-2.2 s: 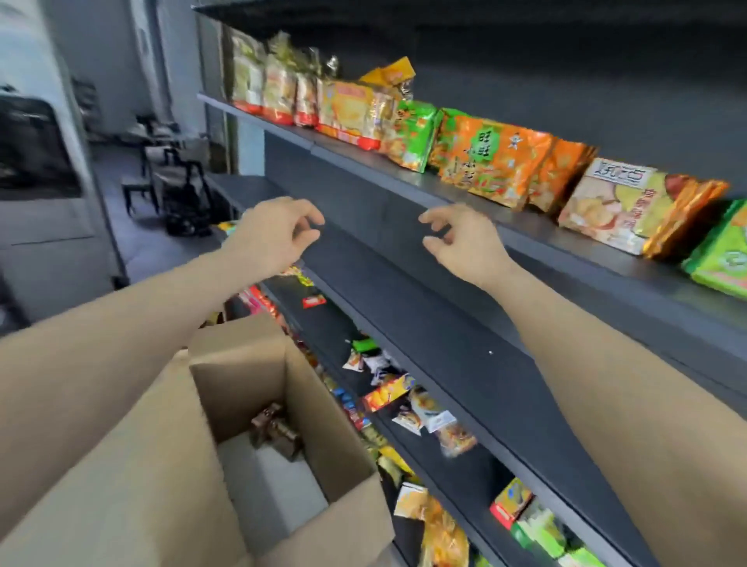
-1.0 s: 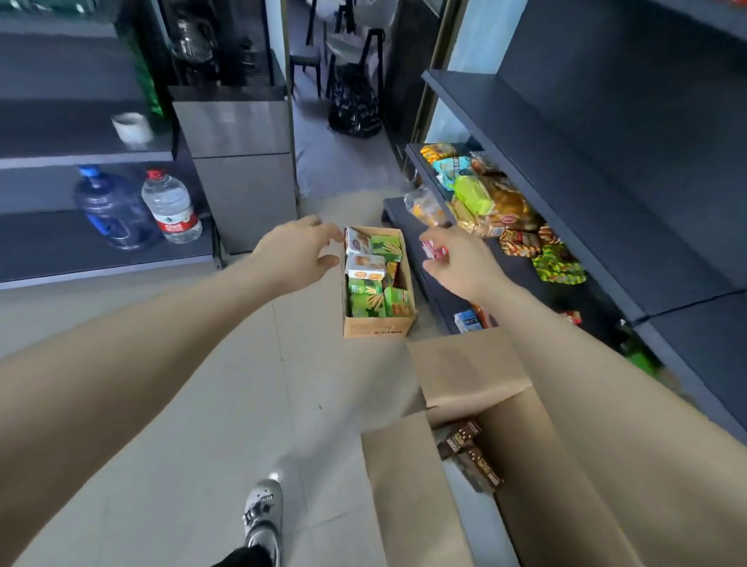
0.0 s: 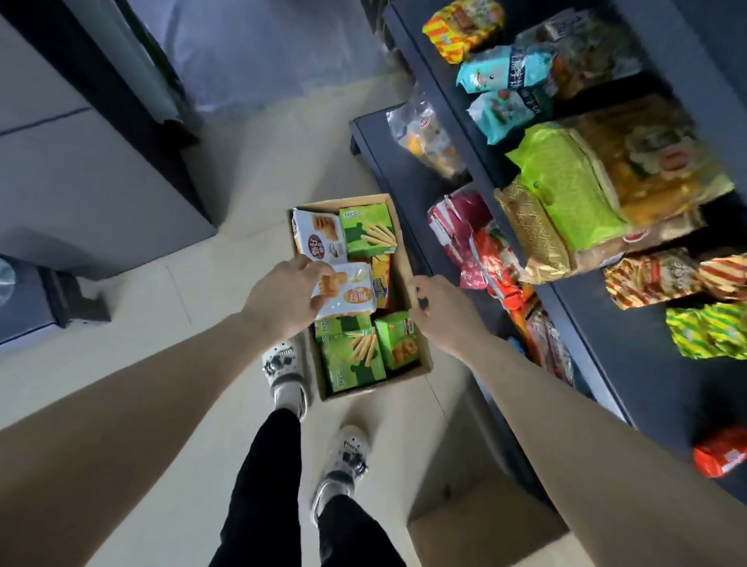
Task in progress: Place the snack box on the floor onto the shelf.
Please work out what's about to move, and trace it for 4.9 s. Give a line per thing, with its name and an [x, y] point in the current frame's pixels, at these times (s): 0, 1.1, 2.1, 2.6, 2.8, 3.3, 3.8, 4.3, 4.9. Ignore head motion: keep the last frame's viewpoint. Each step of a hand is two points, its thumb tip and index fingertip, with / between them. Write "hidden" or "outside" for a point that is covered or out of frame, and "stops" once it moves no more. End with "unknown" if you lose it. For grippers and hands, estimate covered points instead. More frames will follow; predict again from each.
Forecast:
green egg roll box: [368, 230] [365, 225] [364, 224] [361, 230] [351, 242] [339, 275] [327, 288] [322, 288] [306, 290]
green egg roll box: [354, 359] [354, 359] [354, 359] [354, 359] [354, 359] [354, 359] [348, 360] [346, 362] [434, 352]
left hand: [325, 296]/[329, 266] [353, 227]/[339, 218] [353, 224]/[345, 222] [354, 235]/[341, 215] [340, 250]/[325, 227] [323, 289]/[317, 266] [307, 302]/[304, 281] [304, 301]/[299, 282] [275, 312]/[261, 255]
right hand: [412, 308]/[408, 277] [372, 250]/[367, 221] [365, 248]/[369, 221] [396, 260]/[389, 243] [402, 313]/[391, 291] [383, 338]/[381, 328] [361, 364]/[379, 357] [359, 354]/[374, 359] [454, 376]/[477, 335]

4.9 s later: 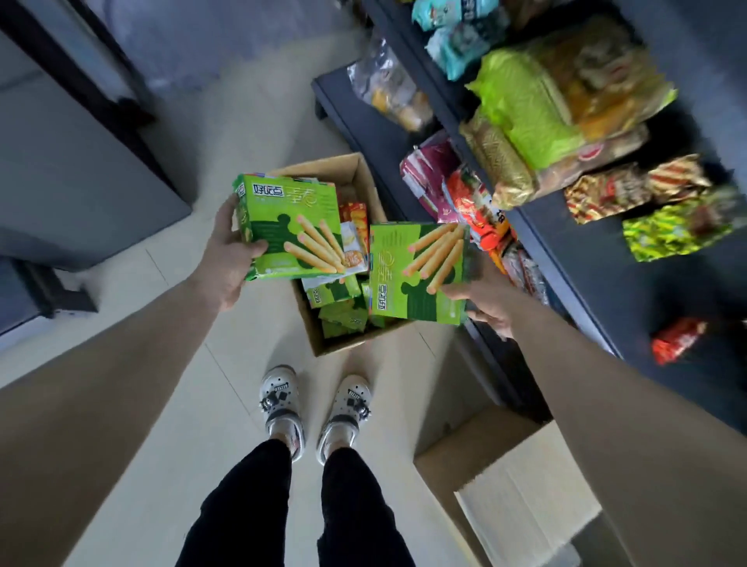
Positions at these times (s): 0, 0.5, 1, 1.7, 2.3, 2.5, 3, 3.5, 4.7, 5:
green egg roll box: [292, 227] [331, 141] hidden hidden hidden hidden hidden hidden hidden hidden
green egg roll box: [418, 272] [623, 249] hidden hidden hidden hidden hidden hidden hidden hidden
left hand: [265, 251]/[243, 198] [229, 164]/[235, 5] unknown
right hand: [438, 291]/[455, 255] [667, 347]/outside unknown

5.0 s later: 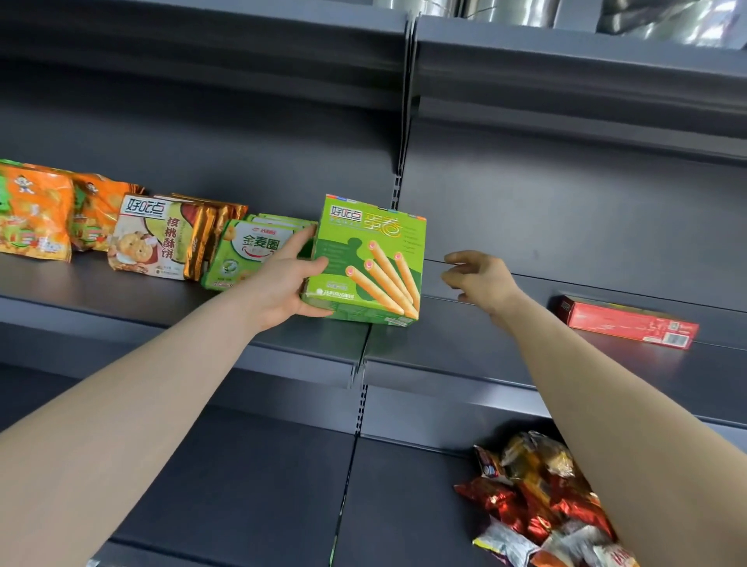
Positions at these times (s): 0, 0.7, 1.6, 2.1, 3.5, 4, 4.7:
green egg roll box: [366, 260] [370, 285] [322, 305] hidden hidden hidden hidden
left hand: [326, 265]/[325, 228] [342, 299]/[340, 262] outside unknown
right hand: [445, 276]/[444, 261] [454, 300]/[442, 284] [42, 326]/[19, 304] unknown

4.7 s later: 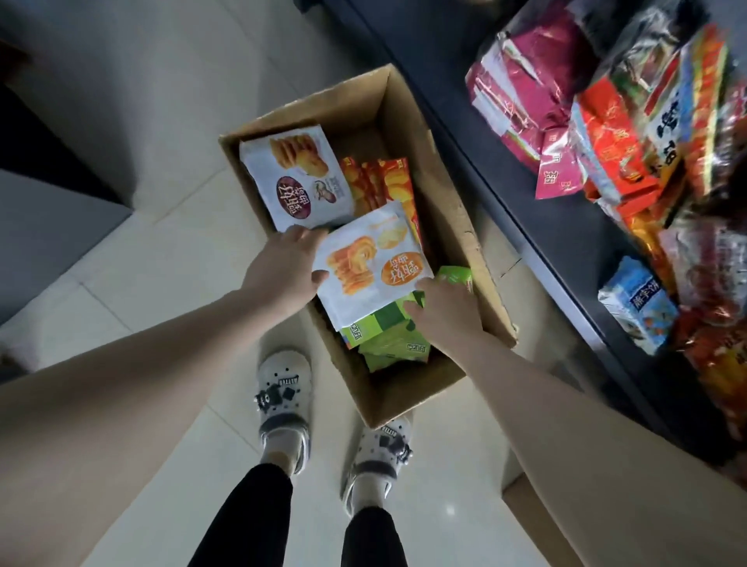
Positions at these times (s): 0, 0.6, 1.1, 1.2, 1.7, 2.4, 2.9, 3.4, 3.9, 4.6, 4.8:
green egg roll box: [376, 321] [376, 321] [376, 321] [376, 321] [376, 321] [374, 305] [383, 322] [342, 288] [332, 269] [325, 253] [317, 239]
green egg roll box: [398, 344] [398, 344] [398, 344] [398, 344] [398, 344] [398, 344] [398, 344] [398, 344] [398, 344] [398, 344] [389, 319]
white cookie bag with orange label: [371, 264] [382, 252] [378, 242] [379, 240] [380, 219] [394, 216] stops
small green cookie box: [454, 281] [454, 281] [454, 281] [454, 281] [454, 281] [454, 281] [451, 320] [446, 318] [480, 306] [476, 339] [476, 339]
left hand: [325, 271]/[320, 228] [333, 259]/[341, 240] [314, 244]/[320, 205] [328, 248]/[338, 218] [331, 205]/[337, 202] [348, 303]/[330, 272] [372, 324]/[351, 286] [329, 302]/[294, 290] [313, 292]/[271, 267] [317, 280]/[286, 266] [304, 267]/[274, 252]
right hand: [406, 300]/[419, 284] [401, 258]/[426, 239] [422, 250]/[415, 255] [420, 236]/[403, 250] [415, 243]/[412, 235] [455, 290]/[433, 261] [466, 304]/[434, 283] [466, 316]/[491, 305] [497, 328]/[524, 313] [435, 323]/[415, 300] [391, 336]/[368, 322]

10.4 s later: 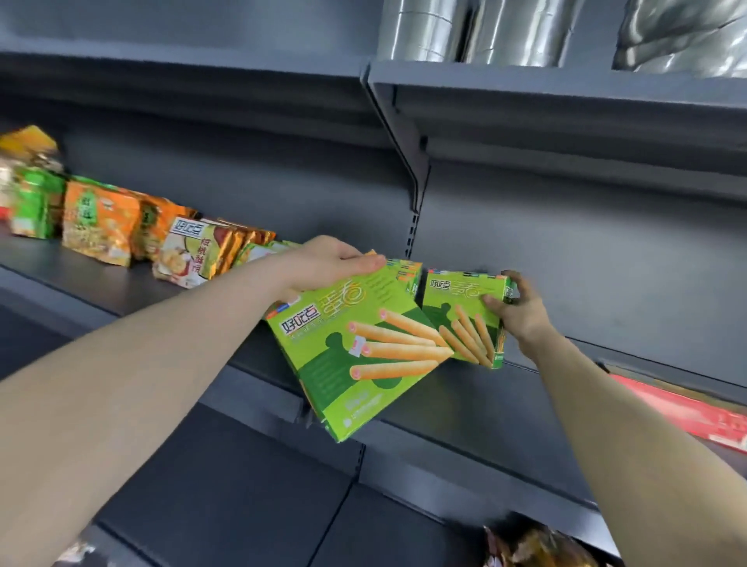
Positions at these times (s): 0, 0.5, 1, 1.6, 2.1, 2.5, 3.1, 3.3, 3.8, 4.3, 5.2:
green egg roll box: [318, 315] [318, 315] [318, 315] [318, 315] [361, 321] [468, 301] [442, 328] [442, 328] [442, 328] hidden hidden
green egg roll box: [360, 345] [427, 327] [503, 325] [461, 318] [461, 318] [461, 318] hidden hidden hidden hidden hidden
green egg roll box: [465, 317] [490, 298] [490, 298] hidden hidden hidden hidden hidden hidden hidden hidden
left hand: [390, 256]/[378, 268] [461, 255]/[448, 275] [493, 291]/[495, 264] [412, 295]/[433, 289] [324, 294]/[321, 286] [372, 314]/[378, 287] [355, 331]/[360, 304] [334, 324]/[337, 297] outside unknown
right hand: [481, 302]/[497, 277] [498, 286]/[489, 296] [528, 314]/[525, 322] [501, 314]/[512, 303] [386, 310]/[403, 325] [494, 300]/[498, 305] [486, 296]/[521, 272] [447, 290]/[459, 271] outside outside outside

